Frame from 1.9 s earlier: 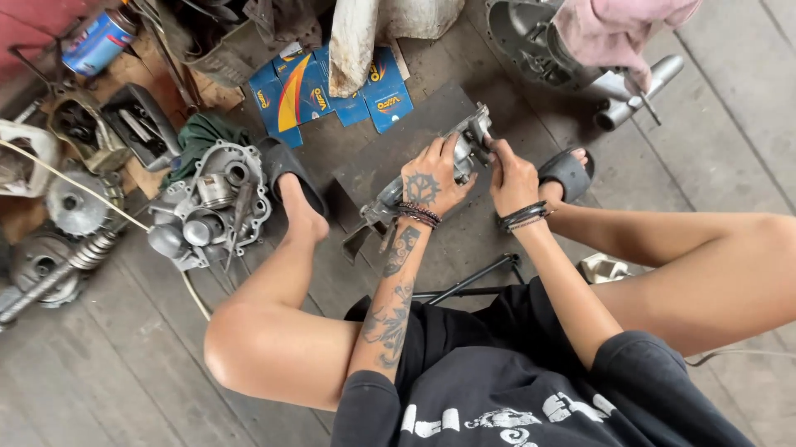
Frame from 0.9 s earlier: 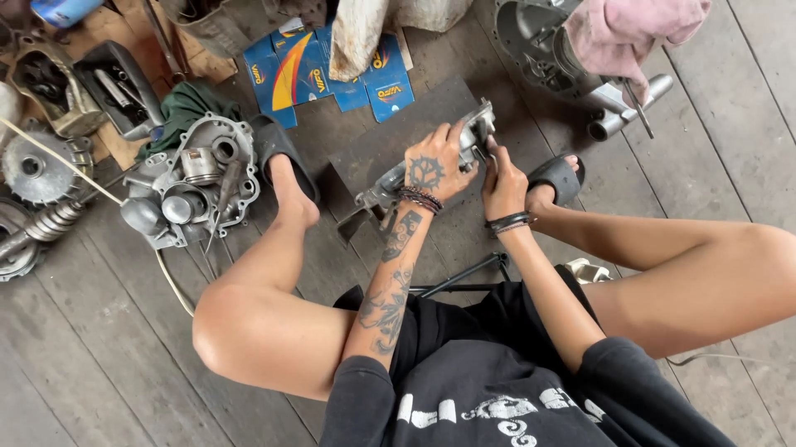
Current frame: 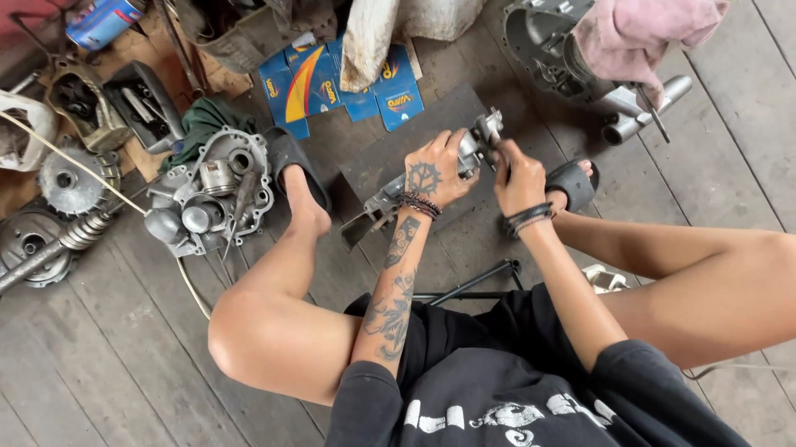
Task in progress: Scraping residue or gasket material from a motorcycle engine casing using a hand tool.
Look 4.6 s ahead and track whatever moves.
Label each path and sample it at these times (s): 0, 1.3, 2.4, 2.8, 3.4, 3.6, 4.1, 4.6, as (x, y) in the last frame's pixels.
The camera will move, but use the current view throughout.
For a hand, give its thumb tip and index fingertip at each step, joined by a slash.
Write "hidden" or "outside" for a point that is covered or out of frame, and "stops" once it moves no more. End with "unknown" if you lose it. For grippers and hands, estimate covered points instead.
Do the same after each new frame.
right hand: (497, 156)/(493, 148) (502, 140)/(500, 129) (500, 148)/(495, 137) (502, 163)/(497, 152) (499, 164)/(494, 153) (502, 155)/(497, 148) (502, 144)/(499, 134) (491, 147)/(489, 138)

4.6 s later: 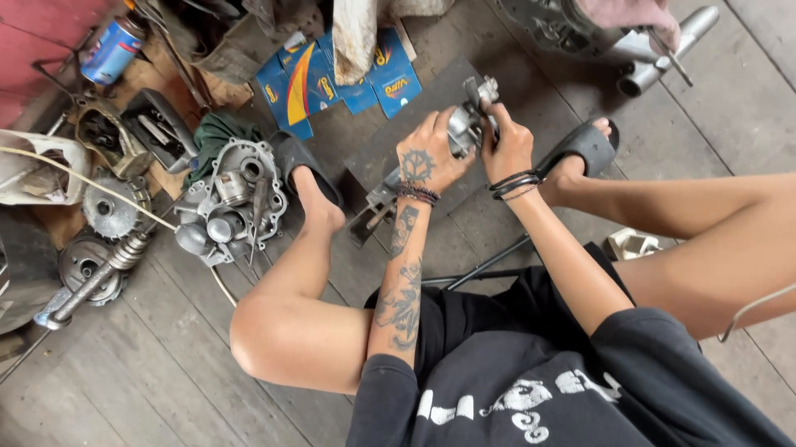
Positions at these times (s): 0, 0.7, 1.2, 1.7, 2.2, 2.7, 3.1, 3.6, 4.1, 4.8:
small dark wire brush: (481, 109) (480, 109) (492, 125) (485, 105) (489, 144) (498, 135) (520, 143) (476, 163) (476, 163) hidden
thin metal scraper tool: hidden hidden hidden hidden hidden hidden (467, 167) (466, 181) (475, 161) (552, 127)
left hand: (477, 148)/(456, 112) (477, 150)/(454, 112) (480, 148)/(458, 111) (480, 152)/(458, 112) (478, 150)/(458, 112) (464, 146)/(447, 106) (461, 140)/(440, 104) (461, 144)/(442, 107) (465, 144)/(445, 107) (470, 145)/(449, 108)
right hand: (487, 121)/(483, 112) (488, 119)/(484, 108) (493, 140)/(489, 127) (491, 114)/(487, 103) (496, 152)/(491, 140) (503, 145)/(509, 135) (507, 159)/(526, 142) (443, 192)/(447, 173) (453, 202)/(460, 170) (507, 149)/(499, 137)

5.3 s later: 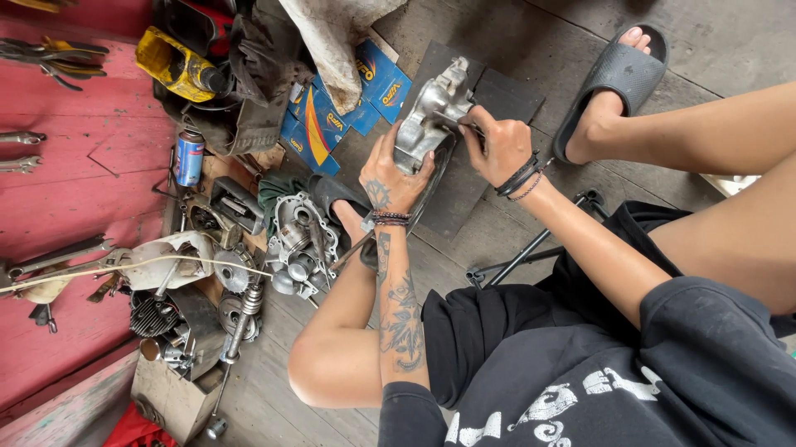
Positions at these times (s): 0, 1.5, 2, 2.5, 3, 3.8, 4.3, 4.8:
right hand: (466, 128)/(466, 124) (461, 136)/(464, 133) (455, 143)/(459, 140) (458, 139)/(463, 134) (460, 144)/(463, 135) (456, 141)/(459, 135) (460, 138)/(461, 132) (454, 143)/(455, 135)

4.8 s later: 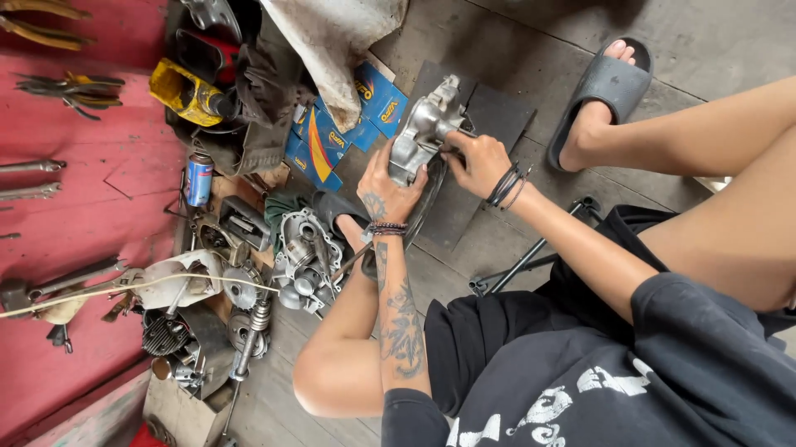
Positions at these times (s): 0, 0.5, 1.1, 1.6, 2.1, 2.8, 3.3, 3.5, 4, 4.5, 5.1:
thin metal scraper tool: (440, 149) (445, 147) (445, 147) (441, 146) (441, 147) (443, 147) (445, 152) (444, 154) (446, 152) (454, 157) (473, 172)
right hand: (448, 158)/(449, 150) (453, 155)/(454, 148) (451, 156)/(452, 149) (452, 153)/(454, 147) (449, 157)/(449, 151) (448, 152)/(449, 149) (450, 157)/(452, 154) (447, 159)/(449, 155) (449, 157)/(452, 152) (457, 160)/(461, 156) (481, 180)/(477, 174)

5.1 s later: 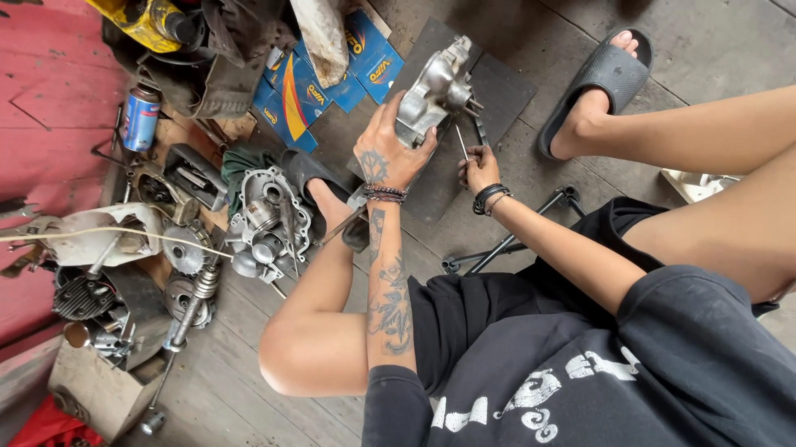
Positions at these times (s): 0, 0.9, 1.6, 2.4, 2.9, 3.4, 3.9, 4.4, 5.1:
thin metal scraper tool: (464, 149) (464, 136) (467, 145) (456, 149) (431, 176) (423, 166) stops
left hand: (434, 128)/(405, 92) (437, 127)/(408, 92) (426, 128)/(399, 93) (431, 127)/(403, 93) (432, 123)/(402, 89) (418, 119)/(398, 89) (410, 114)/(397, 89) (390, 106)/(383, 119) (397, 112)/(386, 121)
right hand: (471, 158)/(468, 151) (468, 139)/(466, 135) (473, 146)/(470, 152) (461, 146)/(461, 155) (436, 176)/(434, 180) (426, 168)/(422, 174) (431, 164)/(425, 170) (434, 165)/(429, 165) (432, 161)/(426, 175)

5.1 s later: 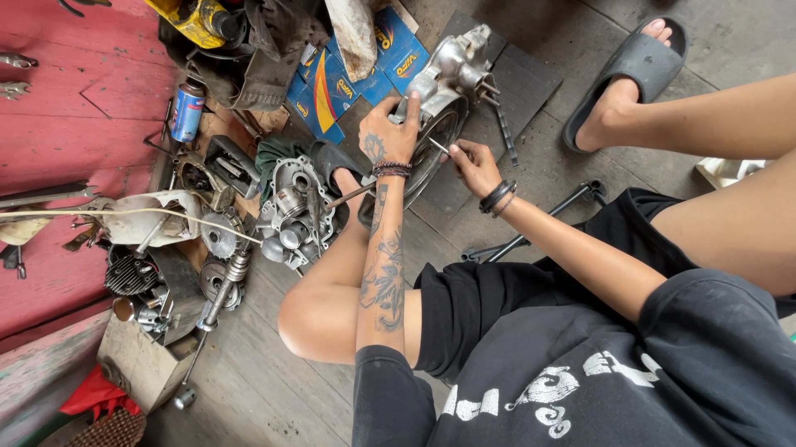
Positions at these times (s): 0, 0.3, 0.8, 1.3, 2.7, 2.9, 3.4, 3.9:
thin metal scraper tool: (444, 150) (429, 194) (414, 196) (409, 195) (419, 208) (420, 195) (368, 166) (365, 160)
left hand: (416, 93)/(406, 104) (415, 99)/(408, 90) (415, 101)/(405, 89) (420, 101)/(412, 92) (436, 102)/(425, 93) (432, 99)/(423, 93) (435, 98)/(430, 90) (420, 98)/(418, 91)
right hand: (450, 145)/(444, 159) (434, 199)/(431, 206) (421, 197)/(416, 208) (414, 192)/(410, 204) (418, 220)/(405, 205) (428, 204)/(412, 191) (421, 172)/(430, 168) (424, 168)/(449, 172)

